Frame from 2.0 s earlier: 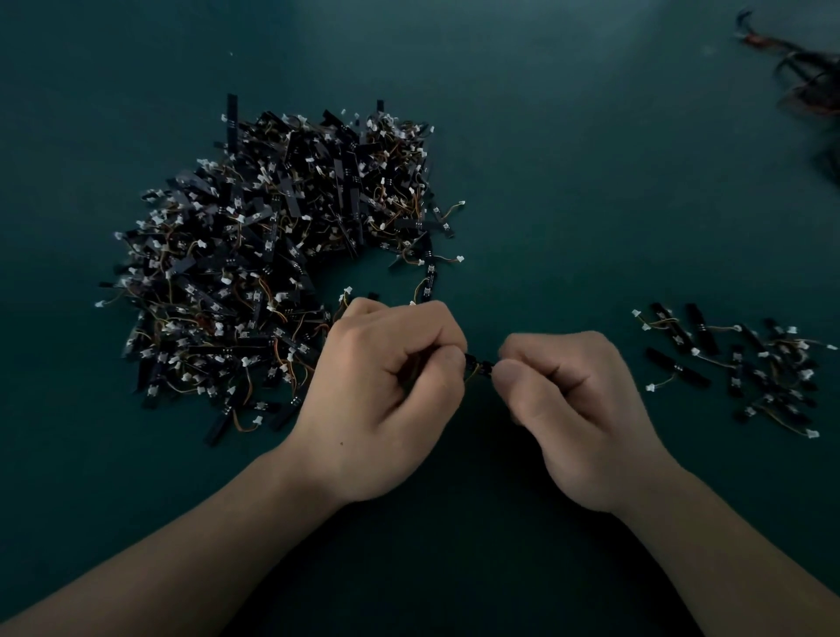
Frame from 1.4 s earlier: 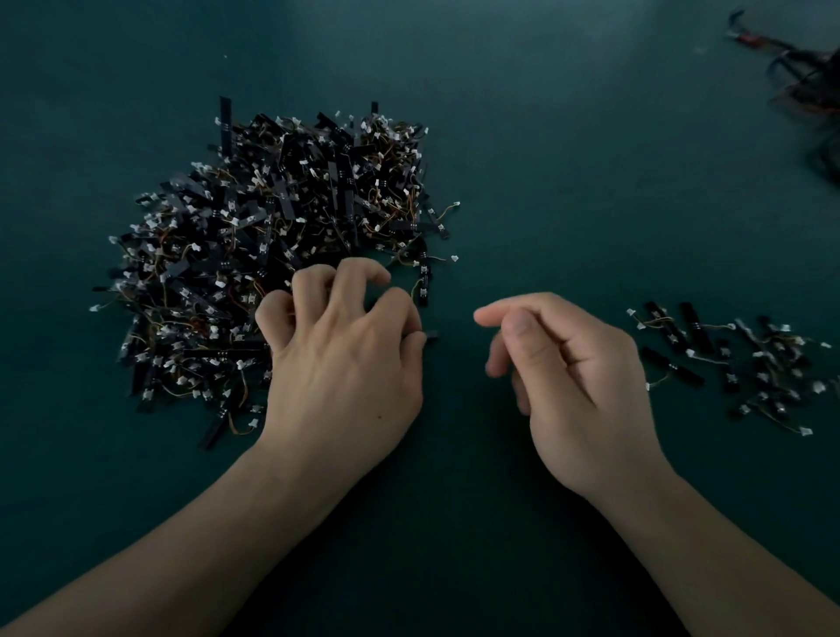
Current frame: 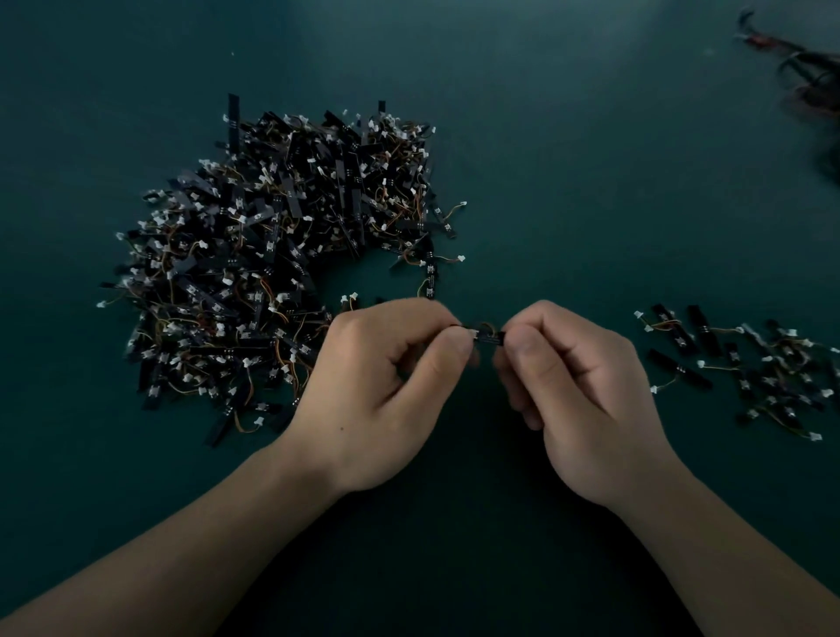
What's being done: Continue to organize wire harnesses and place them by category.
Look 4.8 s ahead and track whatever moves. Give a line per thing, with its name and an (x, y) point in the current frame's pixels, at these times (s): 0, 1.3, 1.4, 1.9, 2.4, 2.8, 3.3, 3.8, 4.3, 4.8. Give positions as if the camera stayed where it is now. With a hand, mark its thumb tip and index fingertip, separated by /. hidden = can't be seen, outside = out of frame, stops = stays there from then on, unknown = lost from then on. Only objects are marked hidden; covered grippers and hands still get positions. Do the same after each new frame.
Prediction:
black strip wire harness with white plug: (487, 336) (484, 355) (485, 356) (478, 358) (477, 372) hidden hidden hidden hidden hidden
black strip wire harness with white plug: (430, 280) (430, 280) (430, 280) (430, 280) (430, 280) (430, 280) (458, 340) (473, 379) (490, 349) (486, 346)
left hand: (455, 321)/(463, 360) (449, 336)/(414, 390) (451, 334)/(413, 390) (442, 334)/(401, 389) (440, 335)/(414, 386) (443, 343)/(433, 319) (429, 336)/(450, 317) (439, 322)/(457, 317) (478, 343)/(459, 393) (459, 333)/(427, 387)
right hand: (515, 321)/(505, 371) (507, 345)/(505, 386) (505, 345)/(503, 385) (495, 352)/(494, 391) (482, 373)/(522, 427) (539, 317)/(510, 302) (485, 336)/(478, 301) (491, 337)/(503, 392) (503, 328)/(504, 378) (510, 339)/(508, 389)

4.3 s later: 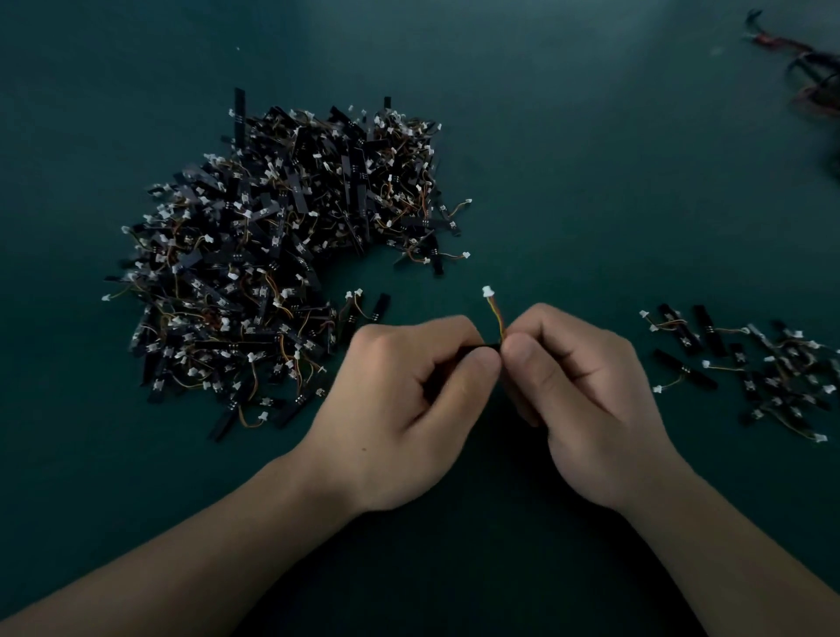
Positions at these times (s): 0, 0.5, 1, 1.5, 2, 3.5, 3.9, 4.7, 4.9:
black strip wire harness with white plug: (497, 345) (493, 343) (489, 345) (488, 347) (484, 367) hidden hidden hidden hidden
black strip wire harness with white plug: (379, 310) (379, 310) (379, 310) (379, 310) (379, 310) hidden hidden (492, 342) (490, 342)
left hand: (484, 340)/(464, 390) (464, 330)/(432, 384) (458, 337)/(429, 384) (457, 335)/(430, 386) (453, 340)/(438, 391) (428, 332)/(438, 330) (473, 336)/(474, 316) (468, 330)/(459, 373) (466, 333)/(457, 377)
right hand: (510, 325)/(510, 376) (516, 337)/(513, 386) (512, 339)/(511, 389) (513, 341)/(501, 387) (496, 368)/(532, 429) (484, 350)/(468, 331) (506, 319)/(495, 388) (522, 331)/(520, 387) (520, 333)/(522, 389)

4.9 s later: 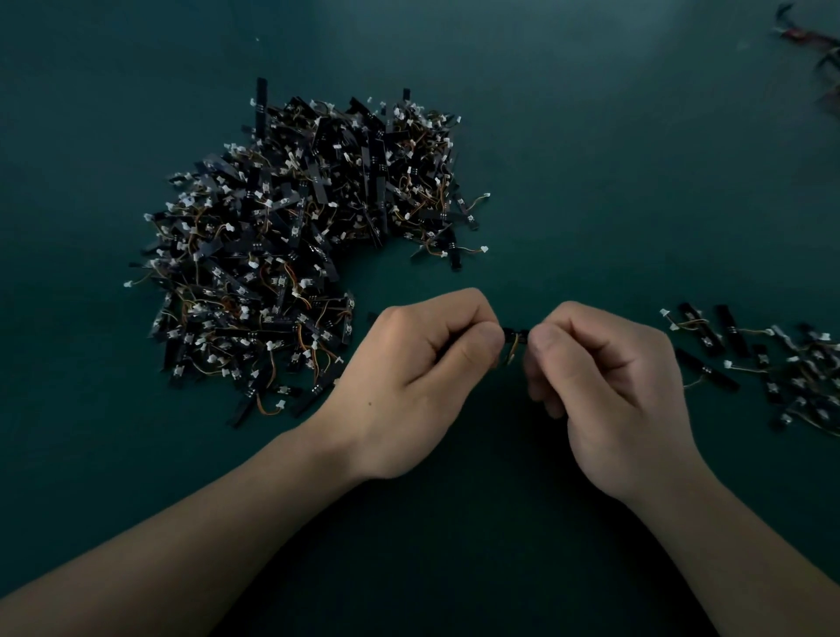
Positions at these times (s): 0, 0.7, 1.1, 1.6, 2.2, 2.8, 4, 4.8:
black strip wire harness with white plug: (516, 335) (510, 342) (510, 342) (506, 352) hidden hidden hidden hidden
black strip wire harness with white plug: hidden hidden hidden hidden hidden (472, 342) (509, 326) (501, 332)
left hand: (486, 326)/(476, 371) (482, 329)/(473, 371) (482, 329)/(473, 371) (478, 324)/(492, 357) (511, 350)/(482, 260) (454, 331)/(470, 324) (471, 308)/(476, 353) (465, 311)/(449, 360)
right hand: (542, 328)/(542, 385) (533, 333)/(540, 388) (533, 332)/(537, 388) (521, 354)/(572, 420) (536, 322)/(531, 266) (534, 324)/(521, 303) (531, 318)/(511, 342) (519, 322)/(506, 347)

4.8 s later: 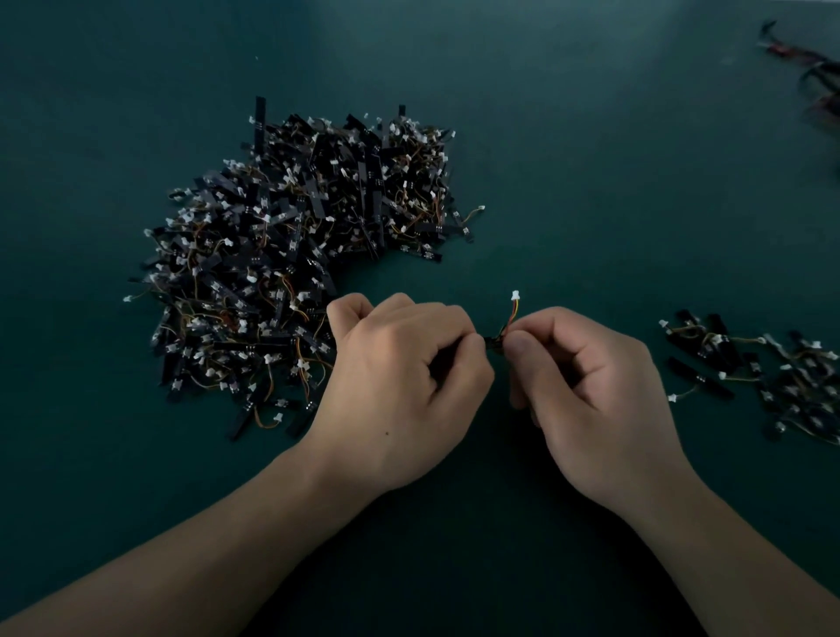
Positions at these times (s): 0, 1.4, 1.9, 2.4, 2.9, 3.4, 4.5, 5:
black strip wire harness with white plug: (496, 343) (470, 370) (770, 311) hidden hidden hidden hidden hidden
black strip wire harness with white plug: hidden (440, 323) (445, 334) (466, 338) (495, 370) (480, 341) (493, 367) (487, 370)
left hand: (461, 322)/(445, 371) (433, 344)/(434, 387) (437, 365)/(448, 311) (436, 315)/(461, 307) (468, 351)/(474, 369) (456, 337)/(456, 363) (468, 353)/(456, 387) (460, 357)/(454, 391)
right hand: (513, 333)/(501, 358) (484, 369)/(497, 407) (538, 322)/(525, 299) (491, 356)/(472, 327) (497, 353)/(502, 363) (501, 355)/(503, 383) (511, 363)/(522, 391) (501, 368)/(513, 395)

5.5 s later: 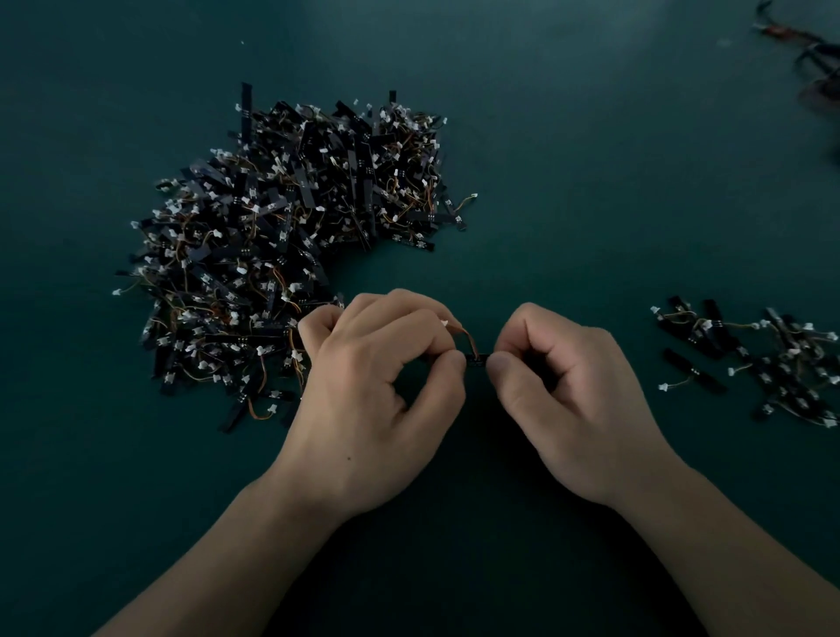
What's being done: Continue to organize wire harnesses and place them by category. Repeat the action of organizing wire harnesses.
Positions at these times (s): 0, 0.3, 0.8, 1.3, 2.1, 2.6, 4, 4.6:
black strip wire harness with white plug: hidden hidden (427, 336) (478, 354) (481, 328) (501, 339) (482, 357) (677, 253)
left hand: (447, 344)/(445, 377) (444, 334)/(445, 318) (406, 335)/(411, 334) (467, 352)/(473, 340) (451, 326)/(464, 318) (458, 338)/(471, 351) (453, 340)/(452, 375) (420, 323)/(415, 273)
right hand: (493, 357)/(509, 384) (509, 352)/(553, 404) (522, 318)/(513, 265) (483, 339)/(482, 362) (505, 324)/(477, 360) (515, 337)/(501, 379) (498, 356)/(503, 387) (585, 310)/(533, 329)

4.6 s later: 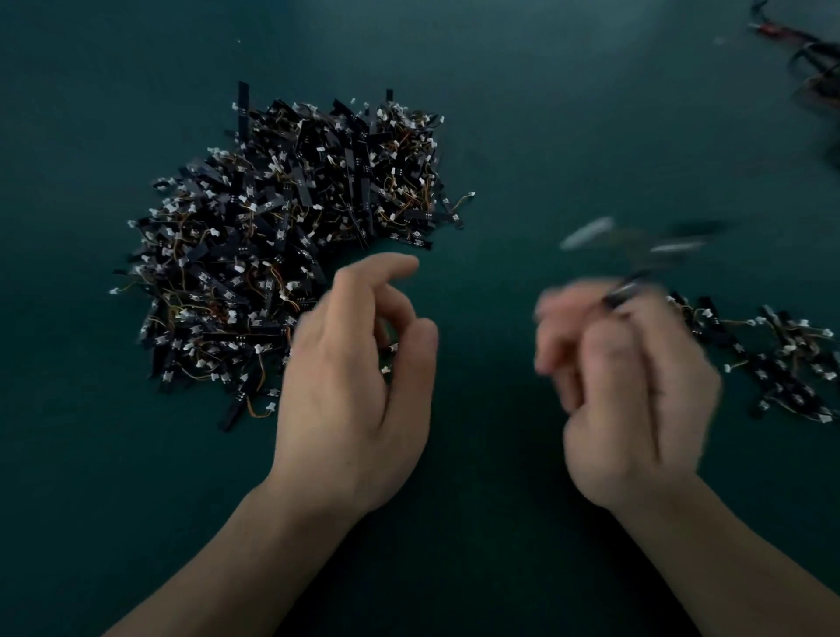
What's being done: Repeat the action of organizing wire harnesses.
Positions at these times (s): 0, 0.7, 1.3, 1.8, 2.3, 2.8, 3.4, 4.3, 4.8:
black strip wire harness with white plug: hidden (446, 355) (484, 327) (470, 342) (473, 351) (471, 363) (470, 364) (653, 299) (653, 299)
left hand: (417, 320)/(412, 271) (423, 343)/(425, 349) (468, 343)/(461, 358) (435, 322)/(437, 357) (449, 334)/(435, 362) (444, 351)/(433, 379) (445, 347)/(433, 376) (353, 360)/(392, 304) (407, 324)/(434, 318)
right hand: (581, 307)/(530, 326) (495, 325)/(480, 303) (512, 309)/(491, 342) (491, 333)/(479, 367) (488, 340)/(483, 378) (487, 352)/(479, 385) (483, 353)/(476, 383) (490, 338)/(534, 218) (472, 355)/(464, 292)

